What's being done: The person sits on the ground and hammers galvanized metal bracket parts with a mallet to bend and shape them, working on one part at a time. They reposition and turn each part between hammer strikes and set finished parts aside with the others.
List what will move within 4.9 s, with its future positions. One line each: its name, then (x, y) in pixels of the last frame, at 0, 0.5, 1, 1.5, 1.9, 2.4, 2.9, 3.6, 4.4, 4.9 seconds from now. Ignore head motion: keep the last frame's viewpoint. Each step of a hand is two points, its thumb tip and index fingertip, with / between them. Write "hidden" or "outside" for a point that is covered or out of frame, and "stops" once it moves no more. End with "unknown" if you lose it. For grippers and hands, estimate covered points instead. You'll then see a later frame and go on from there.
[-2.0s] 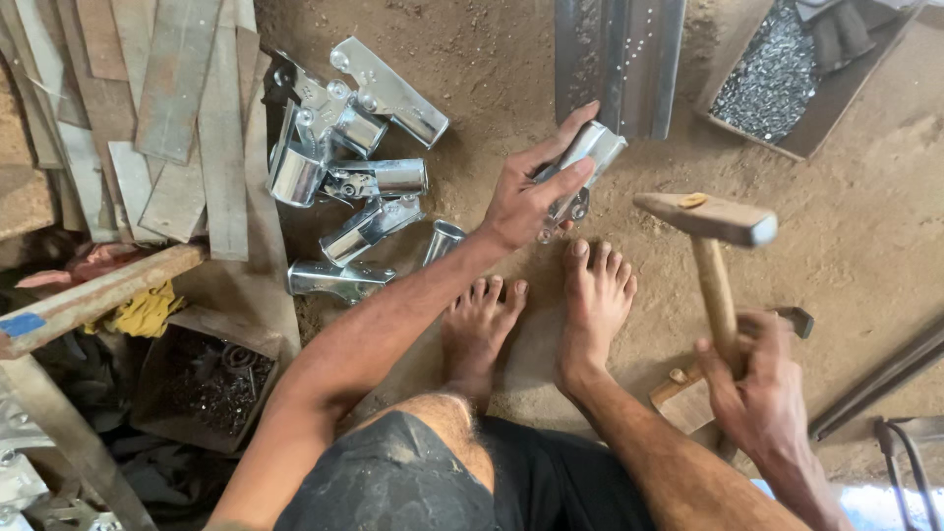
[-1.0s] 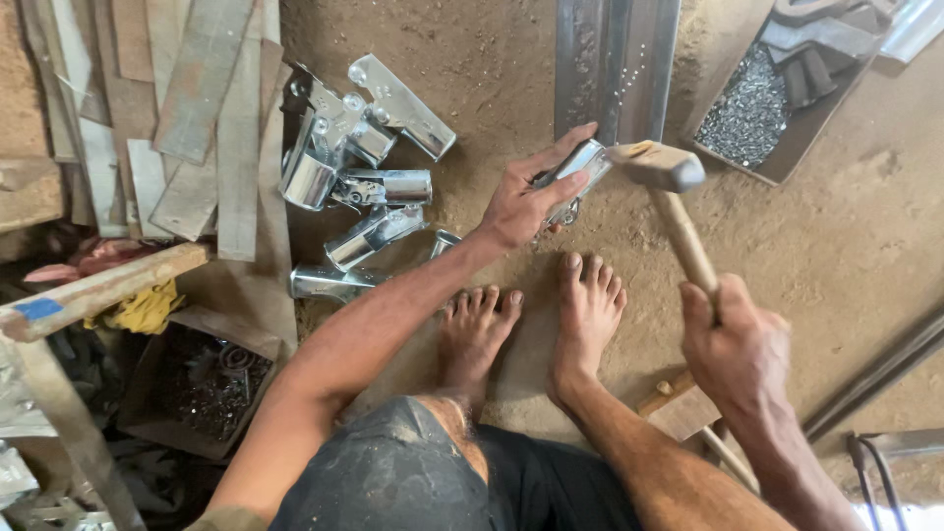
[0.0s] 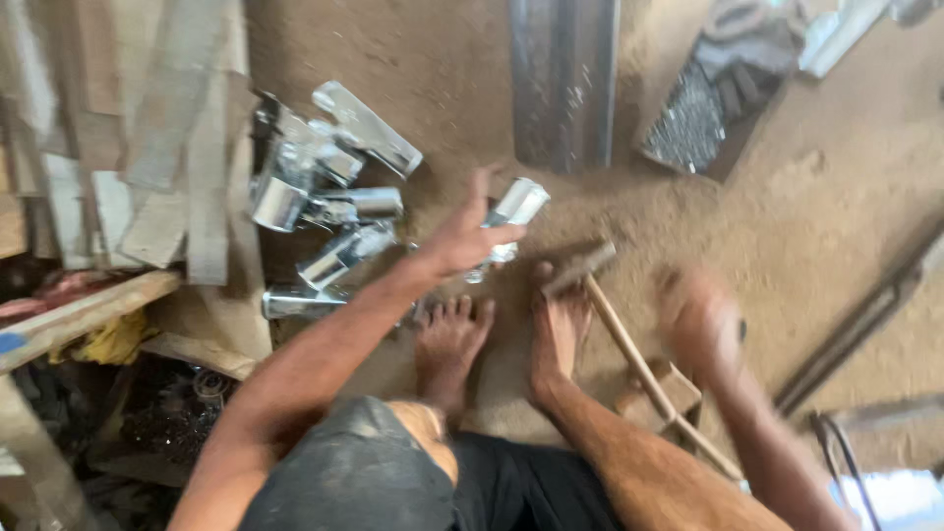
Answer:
wooden-handled steel hammer: (605, 305) (605, 305) (605, 305) (605, 305) (605, 305) (595, 295) (658, 245) (673, 262) (630, 210) (765, 337)
galvanized tubular bracket: (510, 218) (516, 209) (528, 223) (529, 228) (533, 226) (512, 161) (514, 175) stops
left hand: (522, 230)/(507, 172) (528, 273)/(515, 170) (537, 241)/(551, 196) (544, 231)/(558, 189) (554, 230)/(556, 196) (527, 180)/(528, 151) (533, 189)/(527, 163) (535, 198)/(528, 168) (524, 188)/(524, 163) (528, 188)/(528, 156)
right hand: (662, 284)/(666, 279) (692, 138)/(702, 141) (556, 174)/(587, 170) (542, 233)/(543, 203) (549, 200)/(546, 190) (594, 333)/(616, 322) (545, 289)/(546, 272) (545, 291)/(544, 267) (544, 289)/(543, 265) (558, 266)/(563, 240)

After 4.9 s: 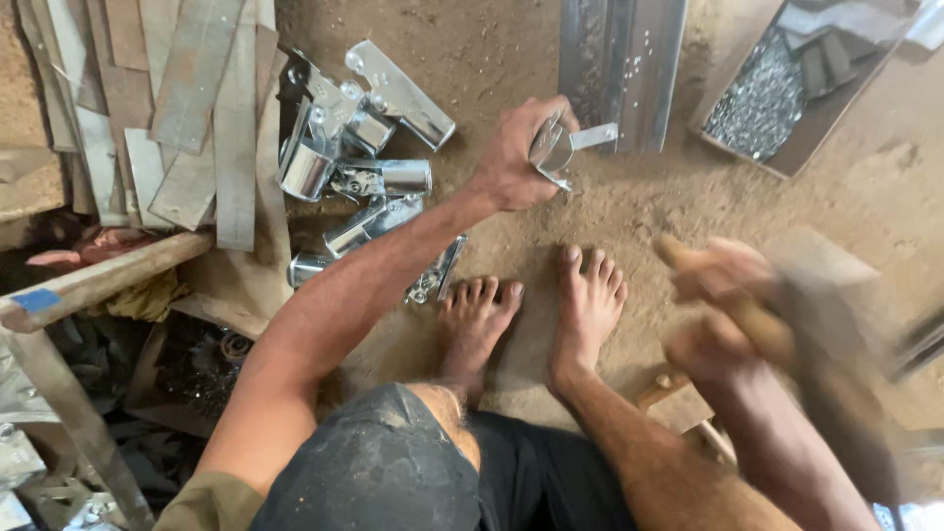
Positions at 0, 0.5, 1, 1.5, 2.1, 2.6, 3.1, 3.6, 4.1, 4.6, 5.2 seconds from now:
wooden-handled steel hammer: (819, 354) (626, 298) (626, 298) (626, 298) (626, 298) (626, 298) (615, 285) (604, 272) (593, 259) (661, 281) (728, 267)
galvanized tubular bracket: (555, 149) (542, 2) hidden hidden hidden hidden hidden hidden hidden hidden hidden
galvanized tubular bracket: (403, 94) (403, 94) (453, 71) (543, 260) (543, 239) (580, 256) (586, 244) (584, 247) (571, 231) (578, 182) (576, 172)
left hand: (567, 169)/(571, 134) (527, 20)/outside (450, 105)/(466, 44) (561, 248)/(572, 212) (558, 257)/(555, 180) (573, 245)/(609, 203) (567, 227)/(598, 200) (558, 234)/(593, 201) (565, 247)/(576, 194) (583, 191)/(584, 136) (587, 187)/(590, 126)
right hand: (591, 255)/(600, 227) (735, 206)/(741, 205) (742, 137)/(751, 130) (670, 174)/(676, 163) (605, 148)/(618, 145) (600, 270)/(598, 257) (596, 251)/(602, 235) (589, 253)/(597, 236) (603, 278)/(624, 237) (576, 277)/(579, 252) (575, 279)/(579, 255)

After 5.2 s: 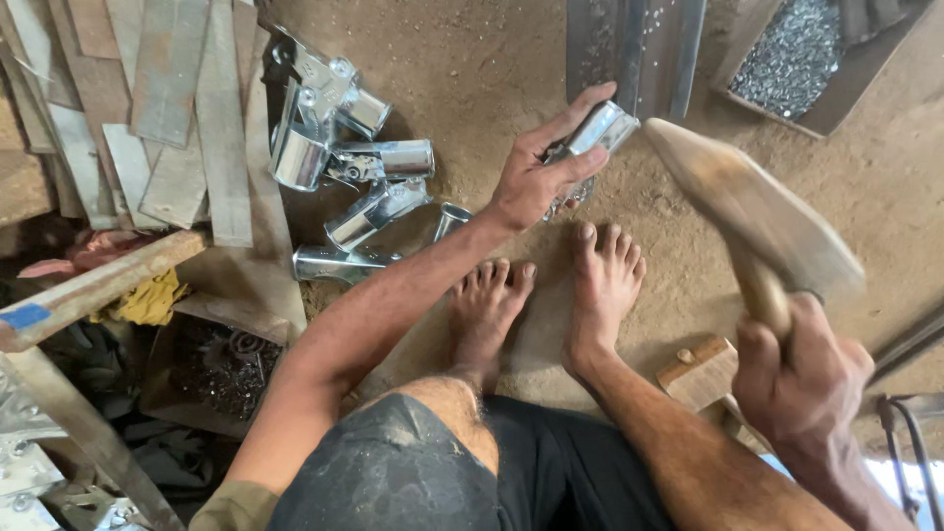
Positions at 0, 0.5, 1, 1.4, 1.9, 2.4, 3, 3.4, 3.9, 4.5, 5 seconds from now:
wooden-handled steel hammer: (755, 236) (698, 191) (817, 290) (823, 203) (675, 240) (655, 275) stops
galvanized tubular bracket: (593, 145) (590, 141) (592, 139) (595, 135) (594, 135) (535, 180) (551, 172) (564, 175) (558, 185) (558, 181) (569, 191)
left hand: (602, 158)/(603, 90) (603, 153)/(605, 85) (603, 146)/(610, 80) (609, 145)/(616, 76) (605, 140)/(611, 68) (533, 209)/(523, 139) (573, 192)/(576, 136) (576, 189)/(578, 148) (574, 209)/(596, 158) (588, 185)/(589, 170) (601, 211)/(617, 164)
right hand: (590, 256)/(593, 230) (591, 254)/(592, 229) (592, 253)/(592, 223) (591, 253)/(592, 221) (589, 254)/(591, 217) (588, 259)/(584, 229) (585, 271)/(586, 229) (605, 215)/(607, 171) (644, 140)/(655, 133) (587, 157)/(598, 153) (618, 196)/(635, 169)

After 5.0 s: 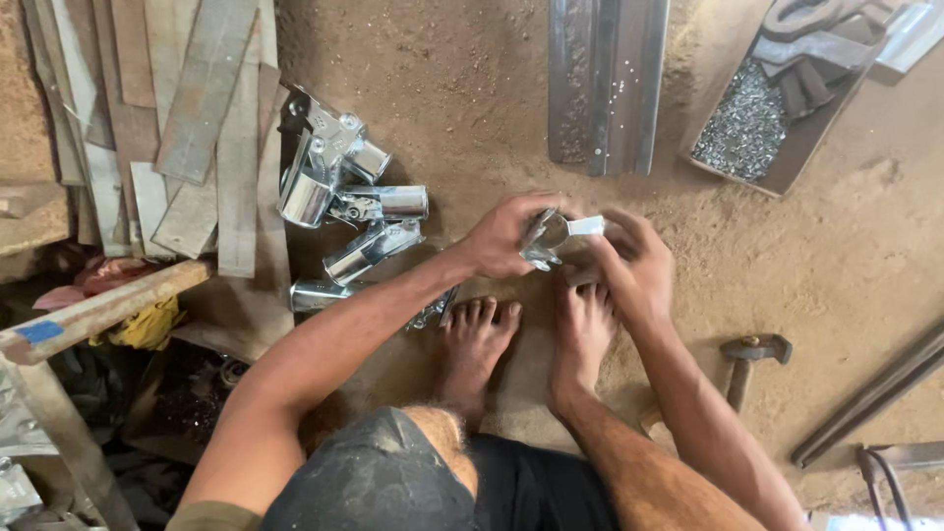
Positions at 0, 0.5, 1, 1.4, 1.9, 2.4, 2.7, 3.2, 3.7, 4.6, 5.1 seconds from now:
wooden-handled steel hammer: (584, 274) (654, 290) (689, 241) (660, 216) (726, 284) (654, 211) (713, 286) (669, 284) (631, 323) stops
galvanized tubular bracket: (552, 236) (548, 156) (547, 173) (548, 173) (549, 173) (547, 169) (550, 166) (546, 163) hidden hidden hidden
galvanized tubular bracket: (383, 204) (383, 204) (383, 204) (383, 204) (383, 204) (383, 204) (383, 204) (383, 204) (383, 204) (521, 272) (534, 263)
left hand: (579, 253)/(592, 212) (557, 179)/(557, 148) (563, 187)/(562, 163) (552, 193)/(557, 162) (549, 194)/(556, 163) (548, 190)/(555, 160) (554, 191)/(560, 158) (550, 197)/(561, 157) (470, 74)/(454, 9) (521, 226)/(549, 225) (565, 313)/(542, 215)
right hand: (598, 242)/(613, 218) (661, 355)/(676, 339) (695, 310)/(701, 296) (678, 290)/(690, 292) (695, 308)/(702, 295) (671, 286)/(688, 295) (675, 324)/(685, 318) (667, 325)/(686, 334) (562, 296)/(566, 274) (603, 182)/(612, 178) (598, 211)/(606, 196)

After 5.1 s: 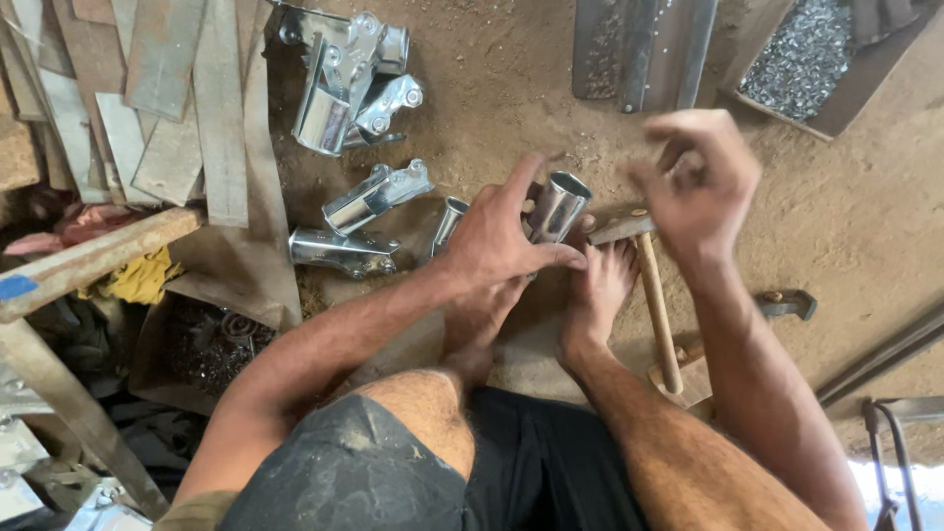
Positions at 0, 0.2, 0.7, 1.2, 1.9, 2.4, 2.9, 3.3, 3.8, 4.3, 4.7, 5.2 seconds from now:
wooden-handled steel hammer: (652, 280) (652, 280) (652, 280) (652, 280) (649, 243) (709, 263) (694, 183) (755, 239) (849, 306) (738, 200) (655, 274) (655, 274)
galvanized tubular bracket: (553, 214) (573, 238) (601, 228) (597, 221) (584, 206) (598, 150) (591, 139) (595, 136) (594, 133) (594, 131) (557, 164) (525, 176)
left hand: (582, 268)/(562, 160) (597, 287)/(599, 187) (585, 202)/(616, 160) (583, 199)/(615, 164) (587, 216)/(601, 158) (601, 157)/(604, 91) (601, 148)/(606, 82) (601, 145)/(607, 82) (606, 137)/(616, 65) (612, 134)/(623, 65) (542, 162)/(576, 103) (535, 188)/(526, 148)
right hand: (625, 154)/(635, 137) (590, 243)/(593, 221) (616, 221)/(625, 214) (610, 213)/(613, 200) (649, 241)/(672, 216) (586, 249)/(590, 227) (591, 250)/(594, 224) (588, 249)/(593, 218) (590, 248)/(593, 216) (591, 237)/(594, 215) (590, 256)/(598, 223) (803, 83)/(805, 82)

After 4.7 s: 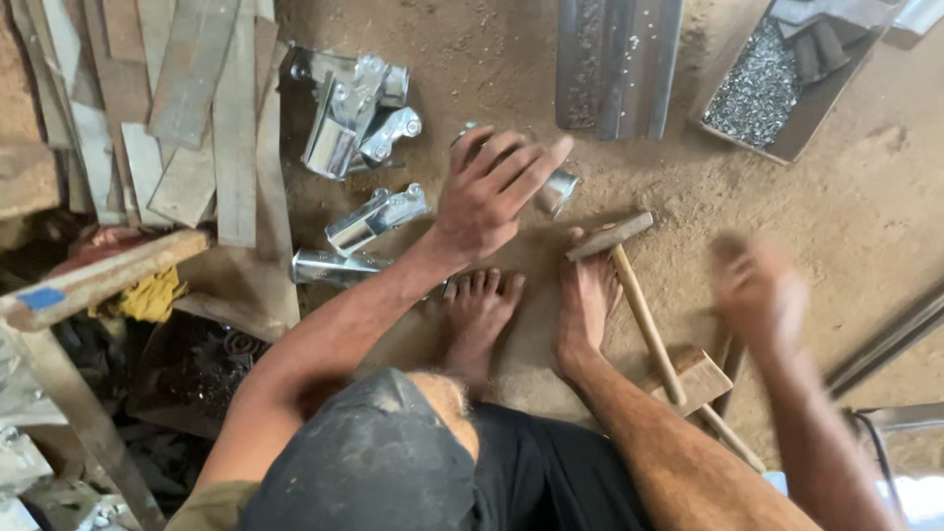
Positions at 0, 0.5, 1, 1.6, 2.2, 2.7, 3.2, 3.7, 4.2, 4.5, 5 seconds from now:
wooden-handled steel hammer: (631, 289) (631, 289) (631, 289) (631, 289) (631, 289) (628, 268) (704, 210) (724, 226) (677, 181) (724, 264) (649, 252)
galvanized tubular bracket: (546, 186) (513, 200) (549, 189) (547, 197) (550, 201) (557, 128) (554, 143) (555, 144) (552, 140) (554, 137) (550, 127)
left hand: (532, 185)/(561, 133) (526, 210)/(516, 174) (552, 214)/(575, 155) (565, 206)/(583, 168) (580, 222)/(592, 183) (567, 149)/(568, 122) (569, 164)/(570, 133) (556, 165)/(566, 135) (555, 160)/(562, 131) (553, 160)/(561, 129) (560, 164)/(574, 126)
right hand: (578, 275)/(584, 244) (762, 117)/(763, 116) (609, 133)/(624, 132) (564, 206)/(564, 171) (579, 193)/(585, 173) (641, 325)/(648, 321) (704, 291)/(719, 272) (703, 273)/(723, 248) (674, 258)/(693, 244) (641, 278)/(657, 252) (655, 300)/(675, 286)

